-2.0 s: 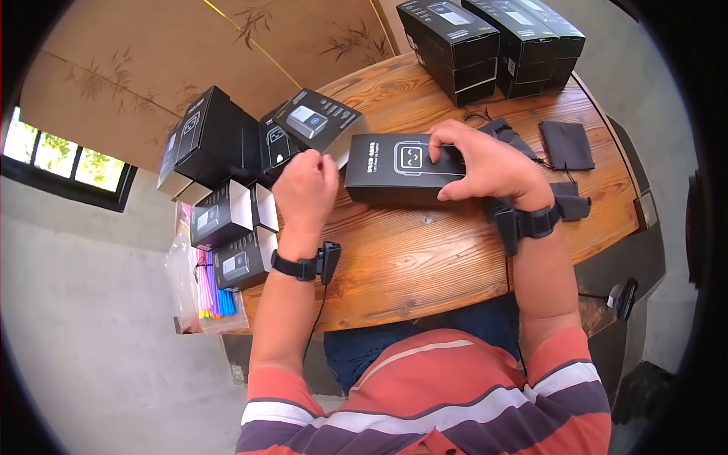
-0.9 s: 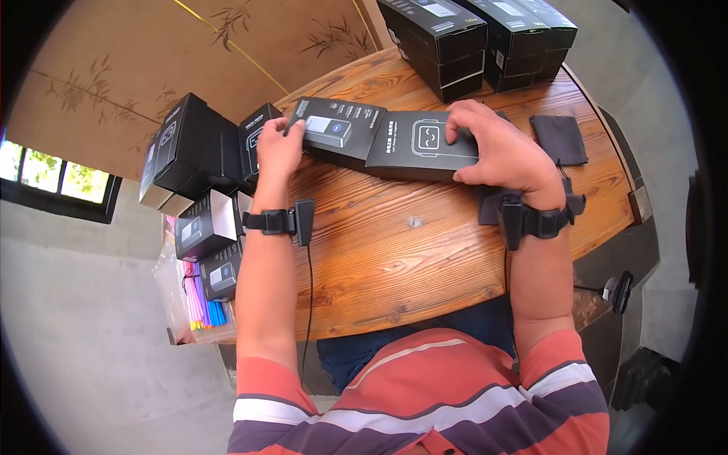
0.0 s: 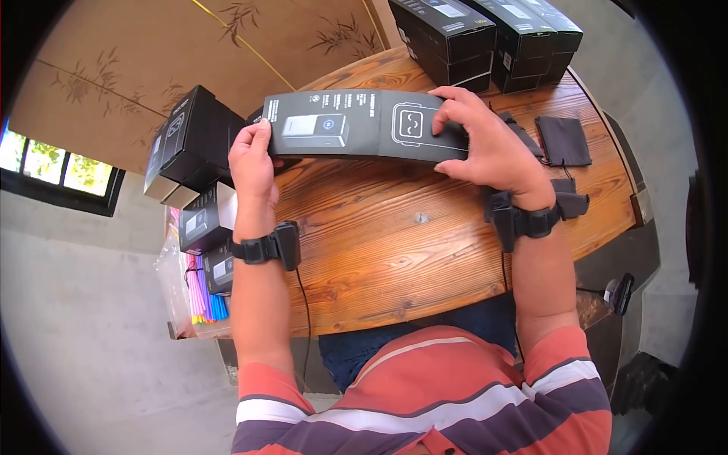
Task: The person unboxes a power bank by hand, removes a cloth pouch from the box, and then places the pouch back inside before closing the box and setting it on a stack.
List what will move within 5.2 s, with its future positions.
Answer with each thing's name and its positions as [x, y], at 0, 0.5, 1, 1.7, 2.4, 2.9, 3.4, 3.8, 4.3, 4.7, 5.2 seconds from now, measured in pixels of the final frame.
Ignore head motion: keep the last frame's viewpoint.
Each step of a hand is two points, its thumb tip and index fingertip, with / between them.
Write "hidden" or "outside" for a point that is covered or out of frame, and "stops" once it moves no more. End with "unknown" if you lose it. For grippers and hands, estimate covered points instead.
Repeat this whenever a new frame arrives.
black box sleeve with power bank picture: [323, 123] [359, 146] [361, 161] [411, 89] [407, 80] stops
black inner box with robot face: [267, 138] [267, 138] [267, 138] [267, 138] [267, 138] [267, 138] [267, 138] [267, 136] [280, 129] [285, 129] [323, 146]
left hand: [263, 120]/[271, 126] [302, 150]/[302, 142] [310, 163]/[311, 150] [324, 169]/[320, 156] [335, 170]/[340, 165] [324, 169]/[320, 156] [267, 172]/[273, 169] [271, 158]/[271, 154] [319, 157]/[285, 143] [290, 150]/[275, 144] [368, 171]/[355, 166]
right hand: [446, 165]/[444, 130] [403, 185]/[379, 121] [400, 202]/[377, 141] [408, 144]/[415, 127] [405, 161]/[404, 143] [394, 167]/[399, 165] [395, 167]/[401, 165] [396, 166]/[400, 164] [396, 170]/[400, 166] [395, 171]/[399, 167] [398, 150]/[400, 150]

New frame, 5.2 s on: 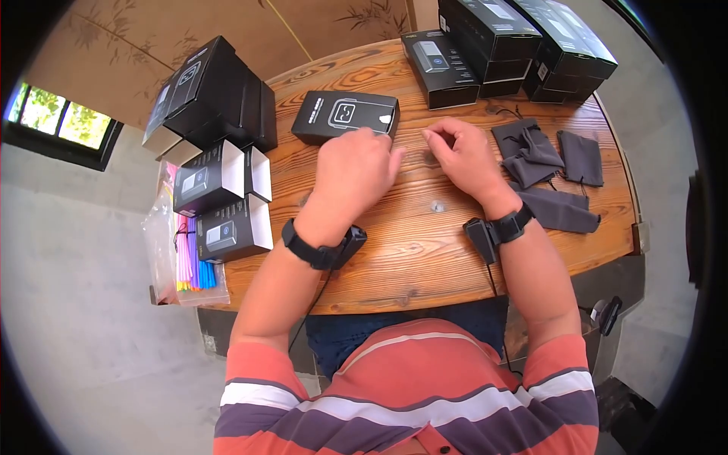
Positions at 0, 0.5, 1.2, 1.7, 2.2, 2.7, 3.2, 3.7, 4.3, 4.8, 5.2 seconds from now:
black inner box with robot face: [346, 117] [357, 132] [398, 186] [395, 182] [396, 191] [385, 189] [381, 191] [399, 189] stops
left hand: [392, 150]/[379, 143] [357, 119]/[332, 103] [422, 213]/[419, 147] [418, 217]/[418, 149] [358, 215]/[304, 120] [306, 211]/[279, 136] [286, 212]/[281, 138] [380, 223]/[367, 163] [378, 214]/[369, 168] [376, 210]/[369, 168] [375, 205]/[367, 167]
right hand: [427, 134]/[427, 135] [435, 128]/[435, 131] [427, 134]/[427, 135] [434, 118]/[429, 128] [428, 135]/[433, 128] [428, 213]/[427, 185] [420, 206]/[408, 167] [460, 111]/[449, 103] [435, 167]/[433, 148] [438, 168]/[430, 150] [441, 169]/[446, 164]

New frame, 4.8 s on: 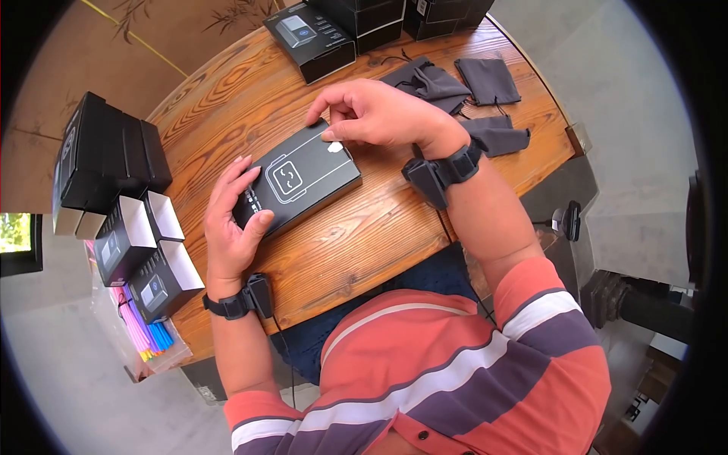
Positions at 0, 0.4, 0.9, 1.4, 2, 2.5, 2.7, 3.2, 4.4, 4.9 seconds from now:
black inner box with robot face: [296, 177] [298, 179] [291, 182] [289, 182] [273, 176] [270, 174] [271, 173] [274, 176] [288, 107] [283, 106]
black box sleeve with power bank picture: [164, 283] [164, 283] [164, 283] [164, 283] [164, 283] [164, 283] [164, 283] [171, 279] [179, 172] [182, 166]
left hand: [273, 211]/[256, 169] [271, 206]/[253, 169] [248, 195]/[236, 166] [268, 208]/[247, 168] [278, 216]/[254, 174] [221, 199]/[200, 174] [123, 252]/[119, 245] [143, 305]/[139, 307] [134, 206]/[136, 213] [140, 201]/[145, 202]
right hand: [325, 141]/[312, 126] [330, 141]/[335, 134] [419, 84]/[417, 52] [453, 42]/[441, 29] [337, 155]/[299, 100] [325, 186]/[274, 131] [326, 185]/[276, 131] [326, 180]/[280, 130] [345, 130]/[312, 67] [339, 127]/[306, 67]

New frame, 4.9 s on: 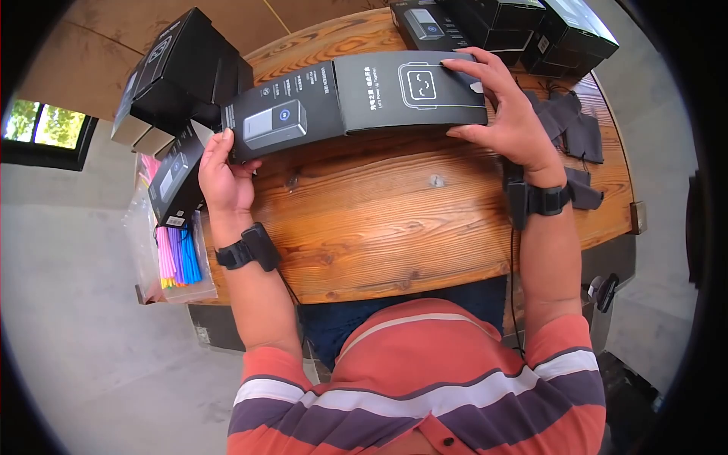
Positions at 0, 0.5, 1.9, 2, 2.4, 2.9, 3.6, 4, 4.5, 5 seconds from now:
black inner box with robot face: [412, 91] [420, 93] [432, 103] [437, 97] [471, 76] [375, 161] [376, 160] [373, 181] stops
black box sleeve with power bank picture: [282, 111] [302, 108] [328, 119] [325, 118] [320, 108] [327, 102] stops
left hand: [224, 131]/[230, 134] [243, 125]/[252, 125] [271, 124]/[276, 114] [268, 123]/[275, 114] [265, 119]/[280, 111] [277, 121]/[256, 100] [377, 205]/[368, 130] [259, 135]/[297, 127] [236, 145]/[286, 144] [233, 147]/[285, 157]
right hand: [455, 131]/[447, 64] [456, 127]/[447, 57] [453, 142]/[450, 59] [466, 141]/[462, 56] [513, 119]/[513, 41] [426, 190]/[398, 97] [421, 198]/[390, 93] [417, 191]/[397, 152] [424, 210]/[427, 194] [409, 199]/[382, 137]

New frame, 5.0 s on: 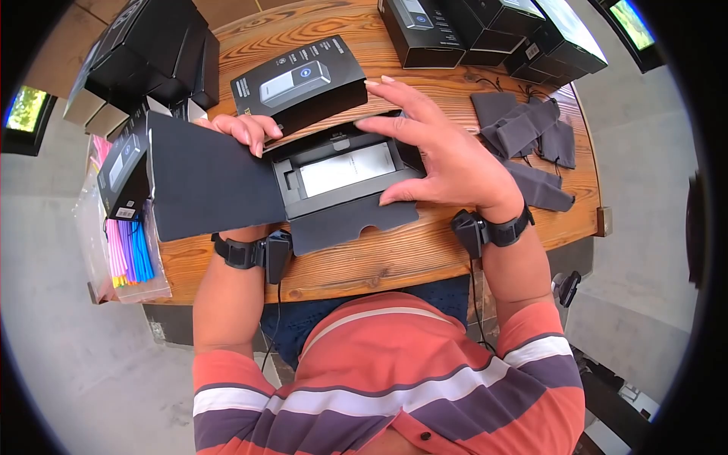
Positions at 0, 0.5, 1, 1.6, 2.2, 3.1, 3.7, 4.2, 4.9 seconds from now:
black inner box with robot face: [345, 176] [358, 166] [351, 168] [349, 165] [350, 164] [348, 167] [346, 167] [346, 167] [332, 174]
gray cloth drawstring pouch: [520, 127] [520, 127] [514, 130] [510, 133] [475, 206] [467, 201] [470, 213] [467, 215] [379, 163]
gray cloth drawstring pouch: [491, 108] [491, 108] [491, 108] [474, 121] [449, 166] [442, 195] stops
left hand: [192, 127]/[251, 140] [194, 129]/[246, 150] [193, 123]/[248, 145] [196, 121]/[249, 144] [195, 119]/[248, 144] [198, 121]/[251, 144] [206, 117]/[250, 141] [206, 116]/[249, 141] [221, 116]/[245, 137]
right hand: [386, 194]/[364, 125] [394, 195]/[384, 103] [517, 157]/[513, 124] [517, 155]/[515, 135] [485, 216]/[488, 186] [474, 211]/[481, 179] [479, 224]/[477, 179] [477, 222]/[473, 192] [409, 173]/[398, 148]

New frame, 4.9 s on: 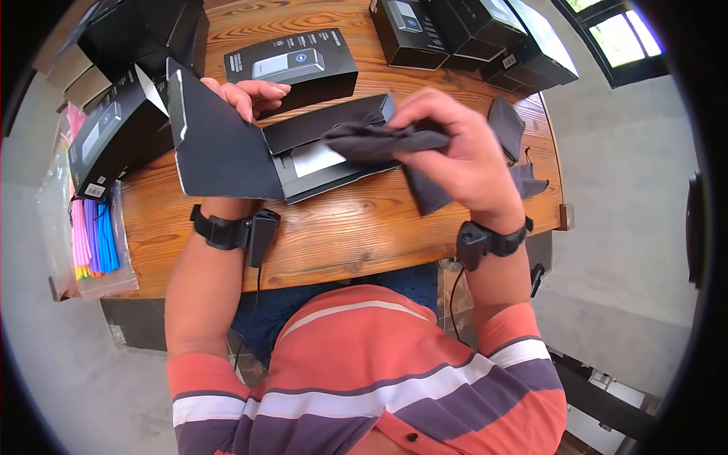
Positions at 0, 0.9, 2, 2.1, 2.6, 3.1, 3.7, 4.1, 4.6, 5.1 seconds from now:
black inner box with robot face: [328, 152] [316, 141] [316, 145] [316, 145] [329, 135] [332, 138] [347, 127] [348, 137] [348, 140] [340, 154]
gray cloth drawstring pouch: [381, 141] [329, 139] [317, 143] [313, 145] [329, 137] hidden hidden hidden hidden hidden
left hand: [223, 84]/[243, 109] [200, 91]/[261, 99] [217, 85]/[252, 110] [224, 87]/[251, 114] [235, 88]/[249, 113] [213, 84]/[270, 106] [295, 92]/[283, 94] [294, 98]/[286, 93] [295, 99]/[290, 96] [293, 111]/[291, 100]
right hand: [407, 153]/[400, 128] [358, 137]/[351, 120] [339, 130]/[344, 117] [329, 146]/[342, 128] [360, 83]/[352, 83] [382, 134]/[365, 96] [405, 83]/[404, 80] [397, 102]/[398, 100] [400, 98]/[402, 102] [397, 122]/[387, 104]

